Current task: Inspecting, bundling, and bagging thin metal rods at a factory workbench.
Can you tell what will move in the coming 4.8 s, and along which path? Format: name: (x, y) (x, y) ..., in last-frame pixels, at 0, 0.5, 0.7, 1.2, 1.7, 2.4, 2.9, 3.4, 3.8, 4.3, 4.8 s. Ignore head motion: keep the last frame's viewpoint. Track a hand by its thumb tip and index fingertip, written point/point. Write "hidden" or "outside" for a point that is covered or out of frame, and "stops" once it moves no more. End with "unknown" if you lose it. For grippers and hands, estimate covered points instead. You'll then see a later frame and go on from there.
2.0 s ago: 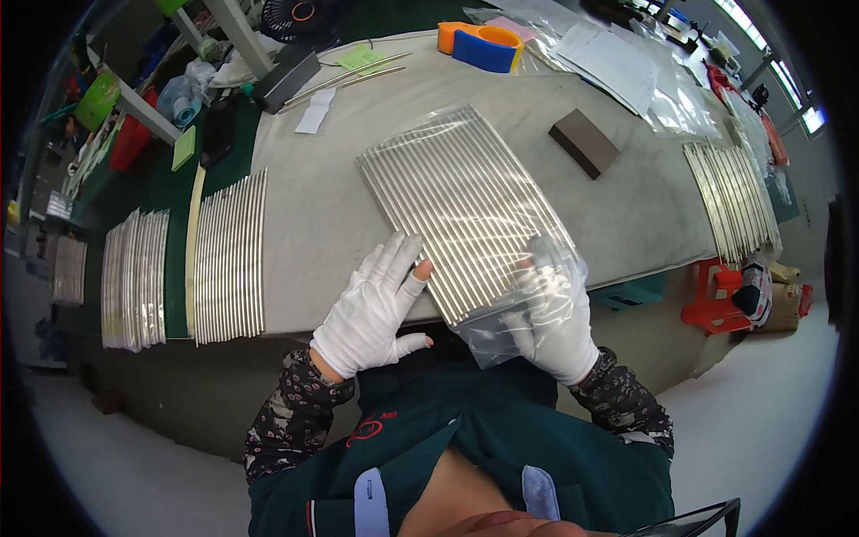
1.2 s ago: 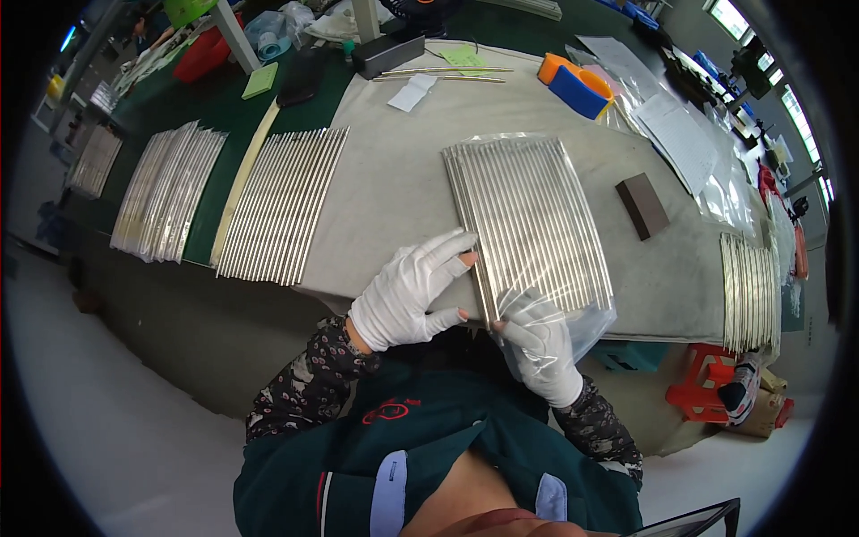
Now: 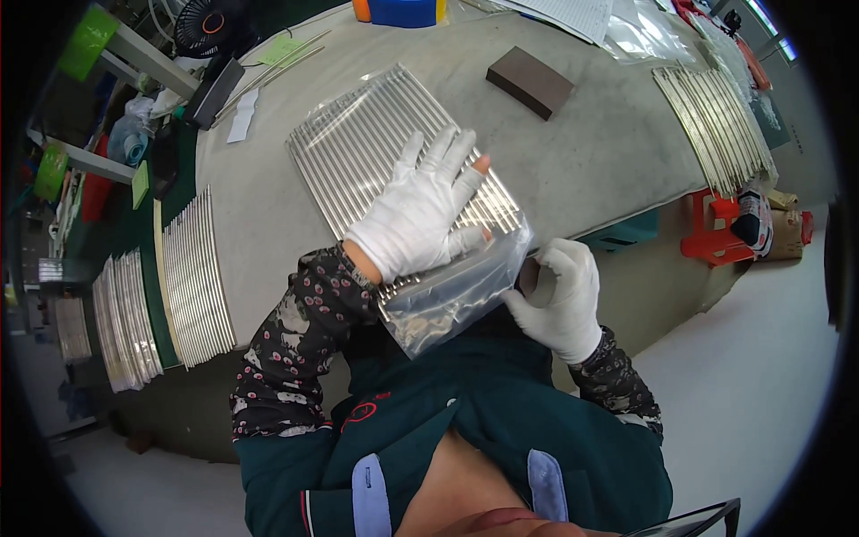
clear plastic bag of metal rods: (403, 195) (410, 193) (415, 208) (410, 223) (412, 210) (402, 200) (404, 209) (412, 228) stops
left hand: (494, 240)/(486, 157) (393, 304)/(407, 307) (387, 333)/(400, 338) (348, 365)/(346, 336) (320, 344)/(335, 330) (326, 314)/(363, 306) (373, 309)/(393, 328) (377, 382)/(372, 404) (442, 332)/(450, 259) (408, 393)/(393, 369) (446, 381)/(422, 345)
right hand: (513, 288)/(538, 256) (528, 226)/(525, 225) (524, 262)/(522, 269) (493, 307)/(474, 304) (408, 379)/(392, 378) (411, 314)/(396, 309) (490, 259)/(493, 285) (523, 315)/(527, 337) (531, 333)/(535, 351) (511, 289)/(500, 308) (517, 313)/(520, 337)

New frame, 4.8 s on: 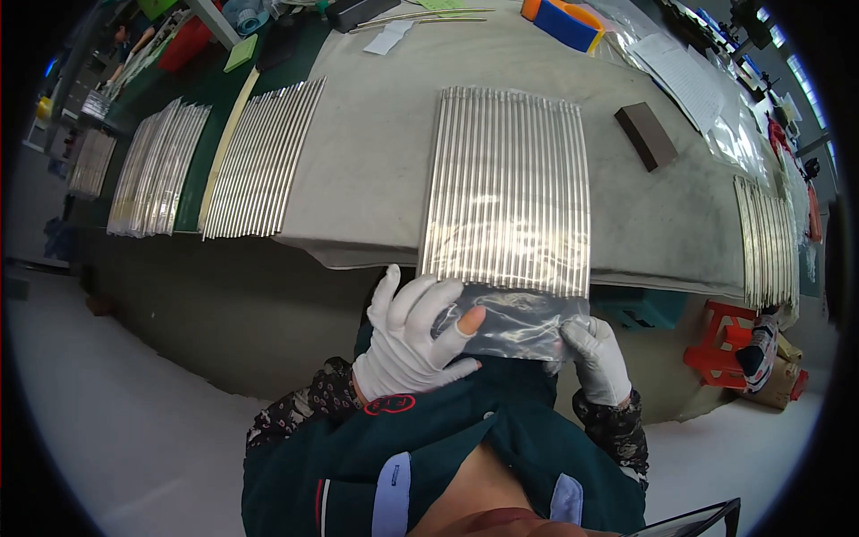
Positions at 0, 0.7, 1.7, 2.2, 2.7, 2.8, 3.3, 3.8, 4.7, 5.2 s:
clear plastic bag of metal rods: (509, 204) (510, 199) (513, 201) (513, 198) (522, 200) (524, 202) (521, 198) (515, 190) (520, 190) (525, 189)
orange and blue tape dispenser: (564, 23) (564, 23) (564, 23) (564, 23) (564, 23) (564, 23) (564, 23) (564, 23) (551, 31) (604, 187)
left hand: (470, 364)/(488, 310) (455, 329)/(450, 332) (413, 304)/(423, 303) (423, 279)/(413, 283) (442, 309)/(432, 324) (451, 335)/(440, 322) (457, 268)/(463, 308) (424, 311)/(415, 334) (508, 325)/(540, 287) (539, 106)/(541, 122)
right hand: (564, 324)/(555, 349) (569, 324)/(564, 348) (575, 336)/(573, 364) (562, 338)/(563, 362) (586, 336)/(588, 362) (591, 340)/(591, 363) (586, 289)/(573, 313) (587, 338)/(585, 355) (578, 58)/(569, 14) (618, 245)/(644, 127)

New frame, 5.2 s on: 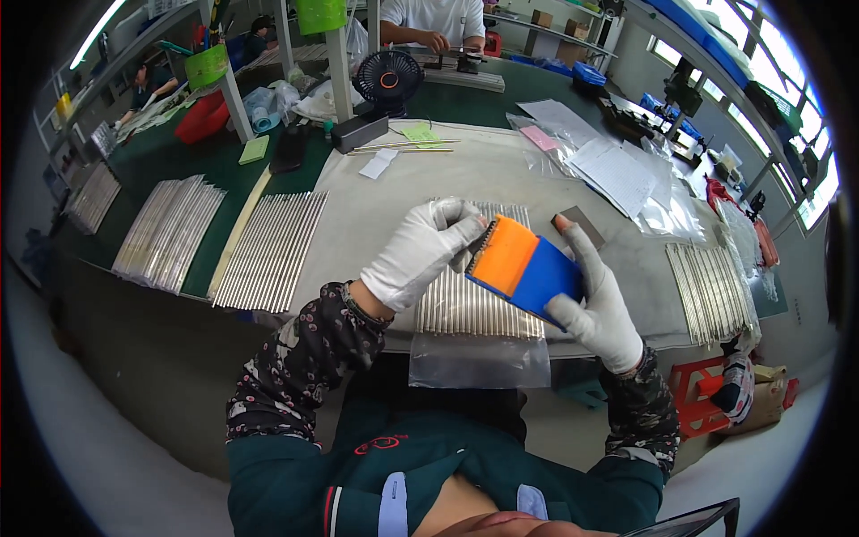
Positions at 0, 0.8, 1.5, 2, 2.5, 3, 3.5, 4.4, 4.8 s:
orange and blue tape dispenser: (528, 270) (537, 199) (529, 189) (523, 182) stops
strip of clear tape: hidden (430, 179) (486, 204) (459, 331) (472, 401) (468, 389) (477, 394) (468, 402) (469, 368)
left hand: (484, 222)/(487, 233) (351, 171)/(334, 172) (428, 195)/(490, 189) (340, 288)/(382, 285) (361, 399)/(382, 389) (348, 379)/(381, 374) (431, 431)/(449, 415) (395, 388)/(385, 383) (384, 334)/(377, 334)
right hand: (544, 309)/(555, 225) (544, 227)/(541, 193) (522, 126)/(446, 148) (560, 385)/(529, 401) (558, 398)/(568, 397) (577, 376)/(587, 385) (516, 436)/(536, 406) (556, 413)/(560, 401) (569, 367)/(575, 366)

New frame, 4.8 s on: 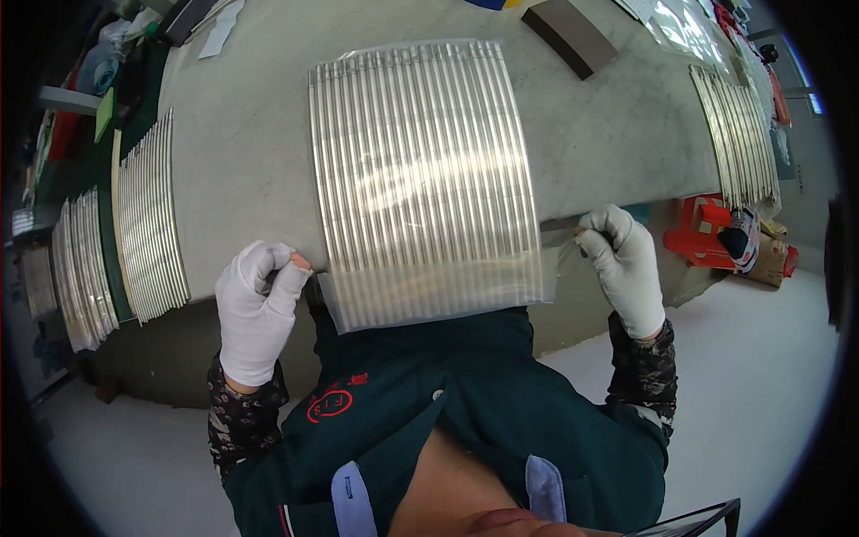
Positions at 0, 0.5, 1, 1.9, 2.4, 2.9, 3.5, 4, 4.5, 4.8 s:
clear plastic bag of metal rods: (424, 181) (411, 178) (403, 177) (438, 188) (447, 175) (409, 156) (73, 285) (72, 279) (82, 262) (74, 270)
strip of clear tape: (432, 279) (408, 274) (402, 263) (460, 276) (449, 274) (391, 274) (80, 312) (88, 315) (103, 299) hidden
left hand: (302, 264)/(294, 268) (291, 252)/(284, 250) (288, 242)/(281, 241) (397, 272)/(427, 255) (402, 266)/(420, 224) (326, 277)/(346, 235) (61, 342)/(62, 313) (71, 328)/(70, 323) (70, 318)/(74, 318) (65, 312)/(63, 331)
right hand: (579, 238)/(586, 236) (500, 252)/(486, 252) (449, 272)/(412, 268) (525, 267)/(498, 242) (520, 247)/(491, 213) (466, 238)/(442, 198) (65, 271)/(73, 262) (75, 299)/(81, 298) (72, 295)/(72, 275) (133, 413)/(117, 409)

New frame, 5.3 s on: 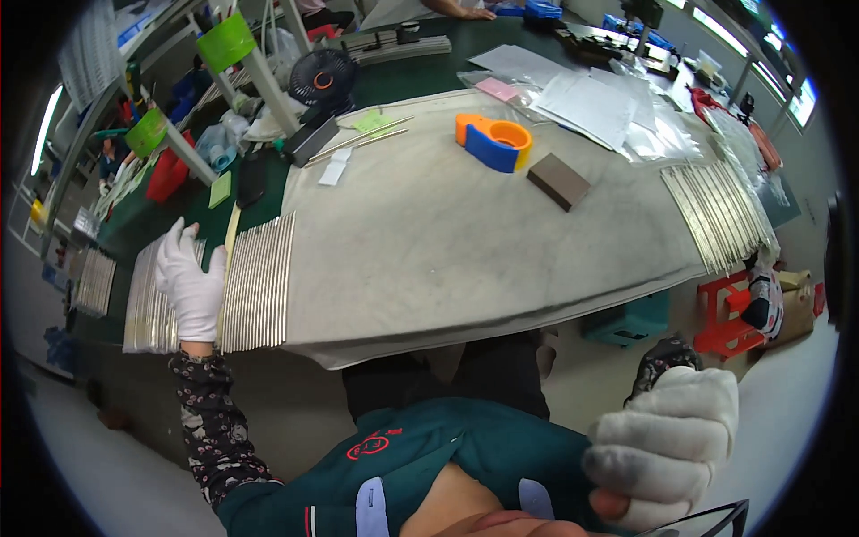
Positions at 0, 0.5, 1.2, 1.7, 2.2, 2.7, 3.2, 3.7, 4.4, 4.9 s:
orange and blue tape dispenser: (493, 142) (491, 147) (465, 110) stops
brown sanding block: (558, 181) (547, 176) (568, 117) stops
batch of loose metal rods: hidden hidden (696, 209) (688, 216) (588, 244) (478, 294) (512, 287) (539, 279) (566, 273) (565, 278)
left hand: (207, 261)/(182, 238) (461, 195)/(474, 154) (458, 131)/(472, 109) (521, 184)/(539, 157) (593, 282)/(607, 230) (462, 322)/(501, 255) (569, 288)/(581, 238) (580, 293)/(596, 245) (575, 208)/(582, 177) (588, 209)/(597, 180)
right hand: (581, 452)/(588, 453) (550, 197)/(561, 165) (703, 206)/(712, 214) (691, 201)/(704, 224) (605, 222)/(633, 231) (509, 253)/(525, 248) (611, 234)/(609, 229) (635, 258)/(631, 242) (666, 313)/(670, 290) (688, 312)/(675, 289)

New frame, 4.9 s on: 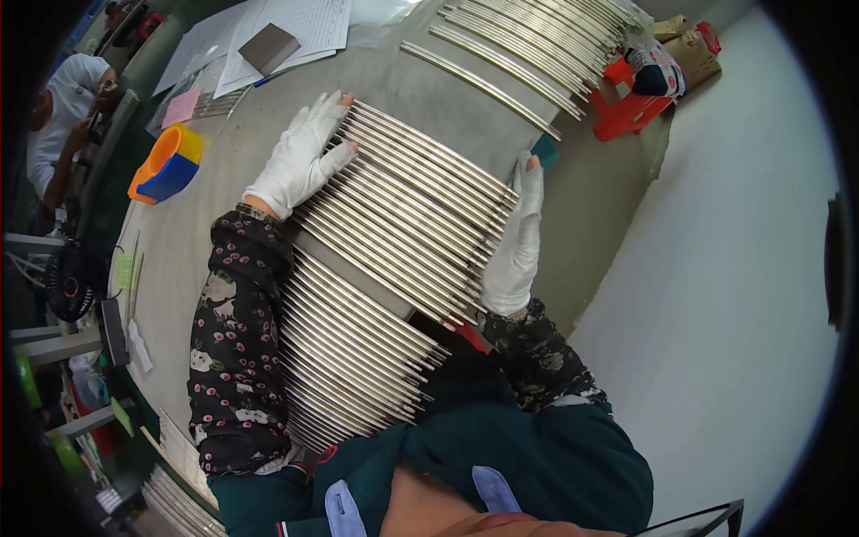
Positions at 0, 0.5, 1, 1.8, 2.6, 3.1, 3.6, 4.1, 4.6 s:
batch of loose metal rods: (383, 268) (388, 268) (390, 264) (372, 280) (369, 286) (364, 291) (366, 282) (361, 292) (354, 299)
left hand: (357, 147)/(349, 95) (409, 194)/(406, 130) (429, 159)/(428, 107) (368, 257)/(367, 183) (338, 273)/(337, 203) (365, 226)/(353, 160) (295, 253)/(274, 196) (307, 279)/(286, 212) (314, 268)/(290, 199)
right hand: (583, 207)/(546, 163) (554, 212)/(544, 171) (551, 219)/(540, 189) (484, 324)/(481, 327) (471, 337)/(463, 333) (473, 411)/(467, 405) (466, 380)/(458, 373) (473, 413)/(464, 407) (459, 434)/(449, 429)

